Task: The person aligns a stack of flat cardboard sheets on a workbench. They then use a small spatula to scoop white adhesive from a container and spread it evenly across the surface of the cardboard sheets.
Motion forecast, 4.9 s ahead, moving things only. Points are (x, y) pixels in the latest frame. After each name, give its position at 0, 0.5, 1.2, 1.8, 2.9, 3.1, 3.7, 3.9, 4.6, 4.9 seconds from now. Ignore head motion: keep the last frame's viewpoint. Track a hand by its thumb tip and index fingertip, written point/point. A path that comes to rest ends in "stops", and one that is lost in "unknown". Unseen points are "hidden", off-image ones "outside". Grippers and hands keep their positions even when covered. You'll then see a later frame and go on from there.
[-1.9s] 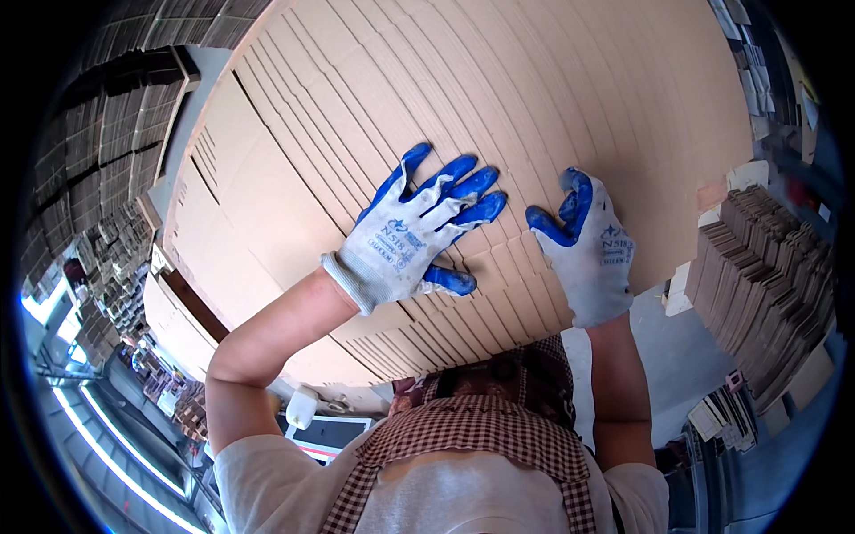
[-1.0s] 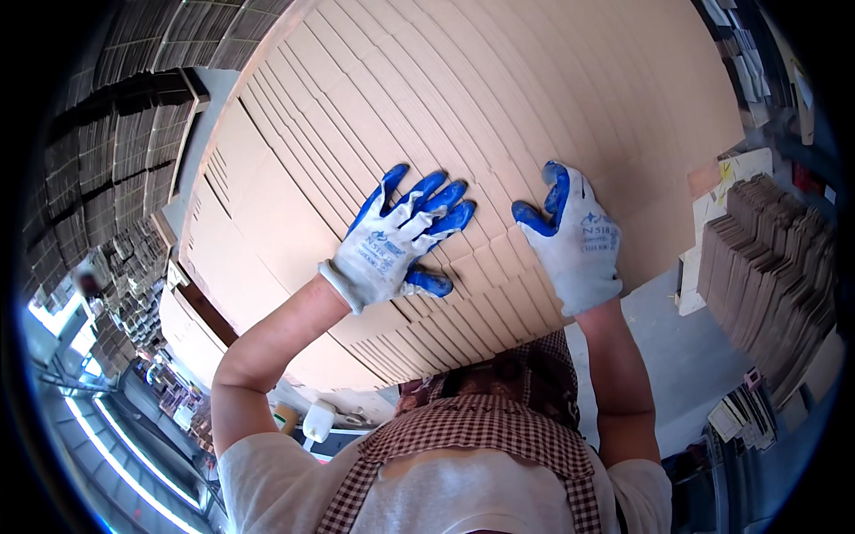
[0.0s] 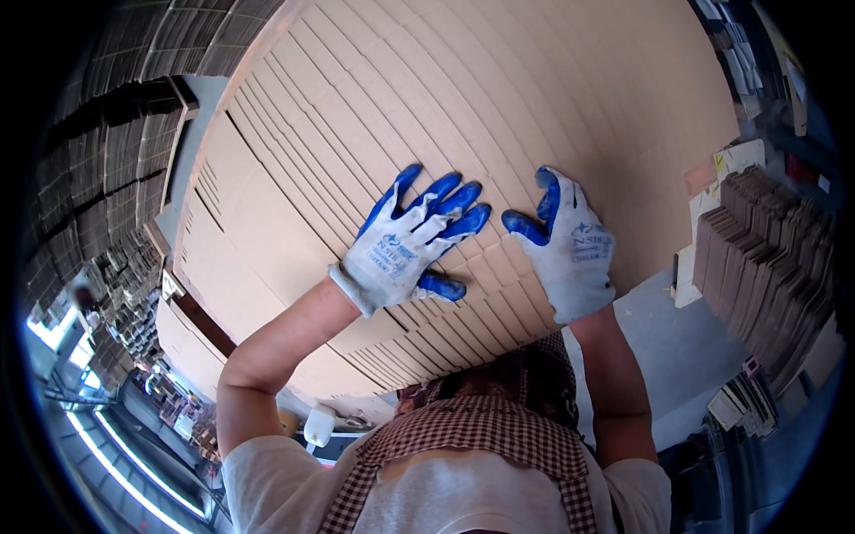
fanned stack of flat cardboard sheets: (486, 163) (498, 163) (501, 161) (508, 159) (506, 146) (492, 158) (463, 196) (459, 198) (450, 212) (449, 214)
left hand: (462, 298)/(485, 210) (492, 290)/(526, 203) (506, 280)/(537, 194) (496, 286)/(526, 196) (529, 270)/(558, 181) (524, 279)/(551, 191) (432, 314)/(445, 225) (430, 313)/(444, 228) (420, 318)/(431, 231) (418, 318)/(428, 233)
right hand: (512, 218)/(543, 176) (543, 203)/(565, 175) (543, 208)/(567, 172) (543, 203)/(564, 174) (572, 180)/(591, 159) (573, 180)/(599, 154) (467, 241)/(501, 191) (471, 242)/(497, 193) (466, 244)/(502, 190) (458, 250)/(500, 191)

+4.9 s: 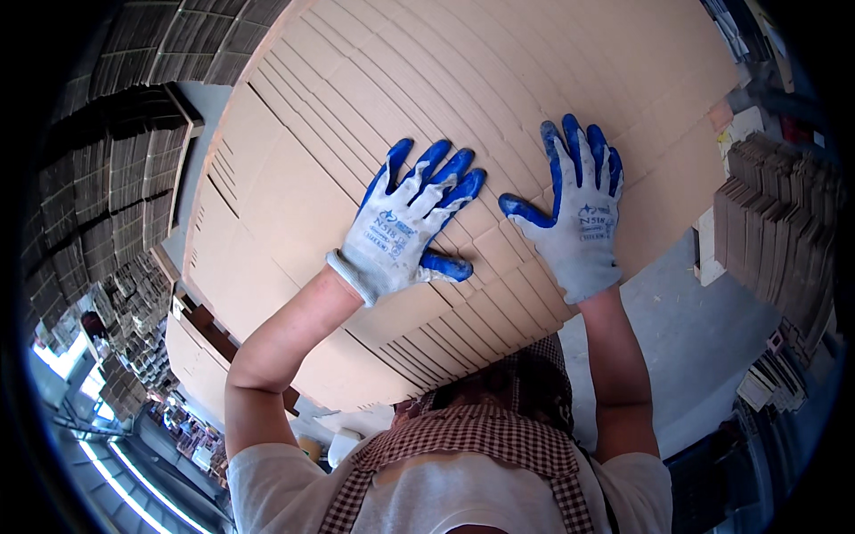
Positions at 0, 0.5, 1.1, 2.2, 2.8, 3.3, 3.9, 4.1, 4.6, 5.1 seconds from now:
fanned stack of flat cardboard sheets: (500, 154) (502, 154) hidden (503, 149) (497, 138) (481, 154) (473, 166) stops

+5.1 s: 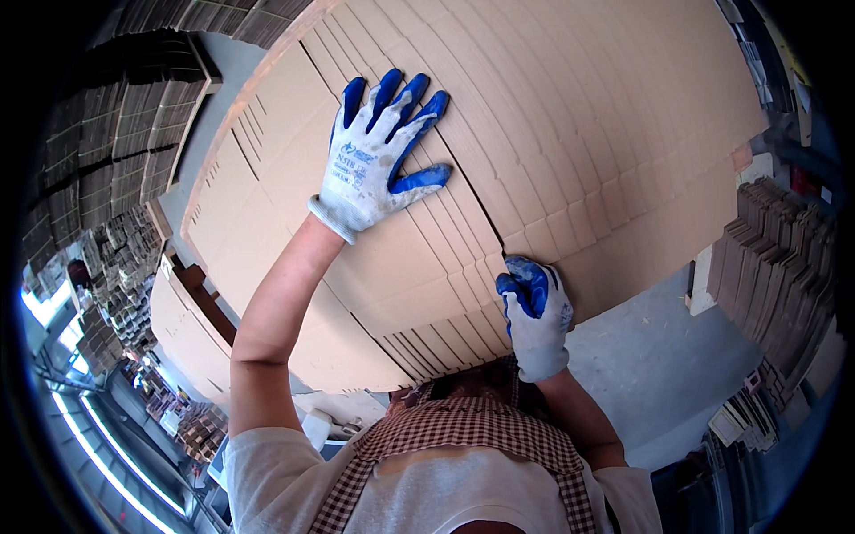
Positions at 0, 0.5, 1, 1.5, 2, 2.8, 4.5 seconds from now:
left hand: (449, 171)/(445, 99) (449, 172)/(445, 101) (454, 285)/(470, 194) (449, 289)/(465, 197) (450, 309)/(477, 219) unknown
right hand: (503, 293)/(514, 265) (507, 264)/(529, 244) (487, 246)/(502, 222) (492, 244)/(507, 220) (491, 243)/(510, 217) (493, 241)/(510, 218) (493, 257)/(511, 232)

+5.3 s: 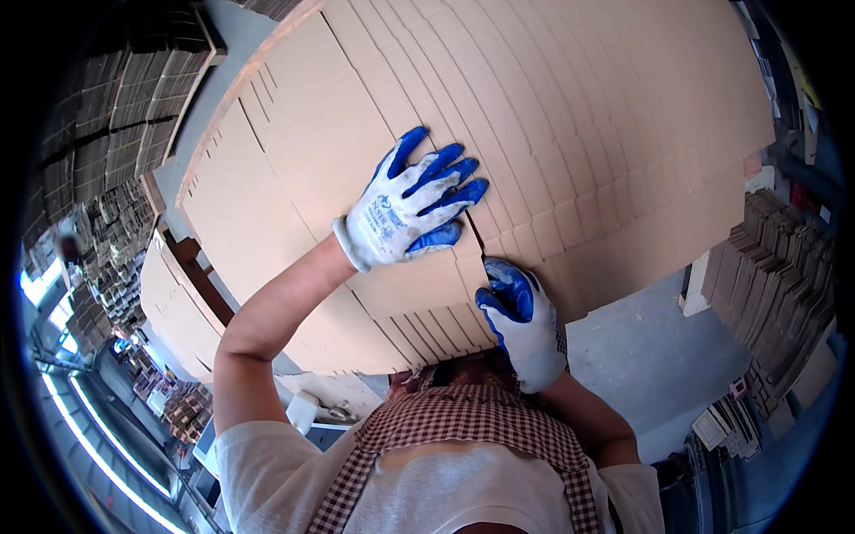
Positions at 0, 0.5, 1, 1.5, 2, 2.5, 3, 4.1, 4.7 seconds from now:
left hand: (460, 227)/(484, 185) (459, 239)/(477, 191) (451, 232)/(463, 213) (450, 228)/(449, 217) (461, 227)/(475, 207) (461, 211)/(479, 203) (464, 221)/(482, 214) (476, 212)/(489, 200) (379, 197)/(368, 150)
right hand: (481, 299)/(494, 268) (482, 295)/(492, 268) (481, 287)/(488, 262) (480, 287)/(489, 263) (481, 295)/(493, 267) (517, 236)/(530, 218) (518, 236)/(533, 217) (536, 228)/(549, 214) (534, 224)/(555, 209)

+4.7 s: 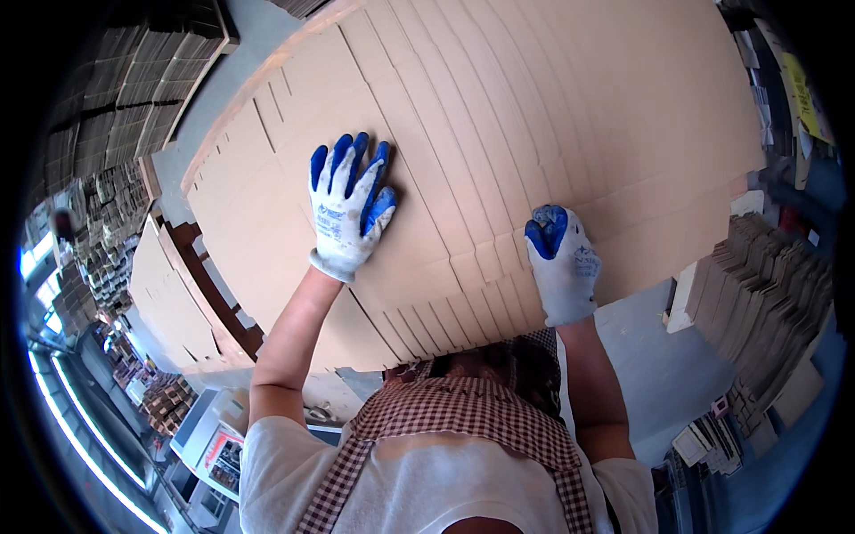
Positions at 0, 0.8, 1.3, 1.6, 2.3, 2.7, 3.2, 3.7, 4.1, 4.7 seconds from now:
left hand: (391, 193)/(386, 147) (408, 189)/(396, 144) (404, 186)/(392, 143) (401, 184)/(392, 144) (398, 184)/(388, 143) (399, 187)/(389, 141) (411, 187)/(398, 141) (410, 188)/(397, 140) unknown
right hand: (531, 229)/(551, 216) (457, 305)/(465, 269) (468, 300)/(475, 269) (462, 306)/(467, 275) (455, 285)/(469, 267) (463, 283)/(471, 269) (469, 283)/(478, 268) (472, 303)/(476, 283) (472, 300)/(478, 281) (476, 294)/(488, 277)

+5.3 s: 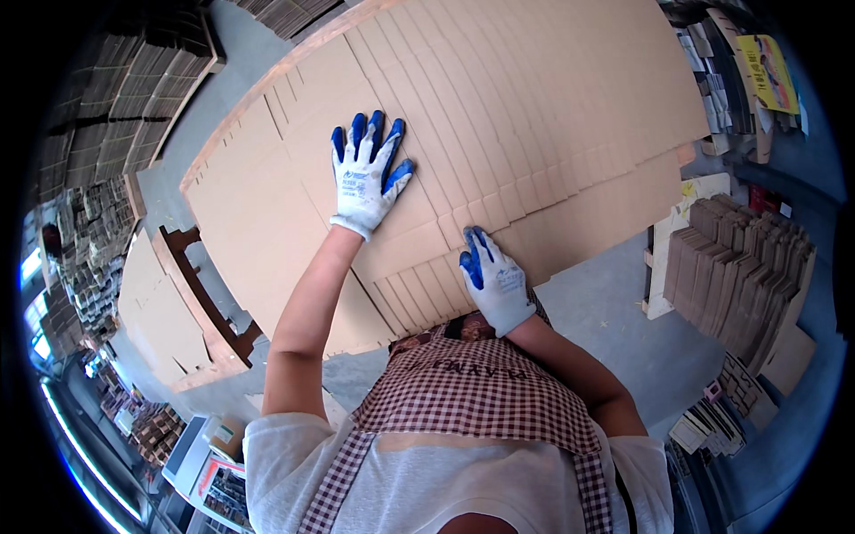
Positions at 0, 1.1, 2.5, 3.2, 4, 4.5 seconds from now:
fanned stack of flat cardboard sheets: (494, 139) (491, 143) (513, 142) stops
right hand: (464, 260)/(470, 231) (454, 254)/(462, 237) (486, 254)/(498, 238) (477, 241)/(489, 228) stops

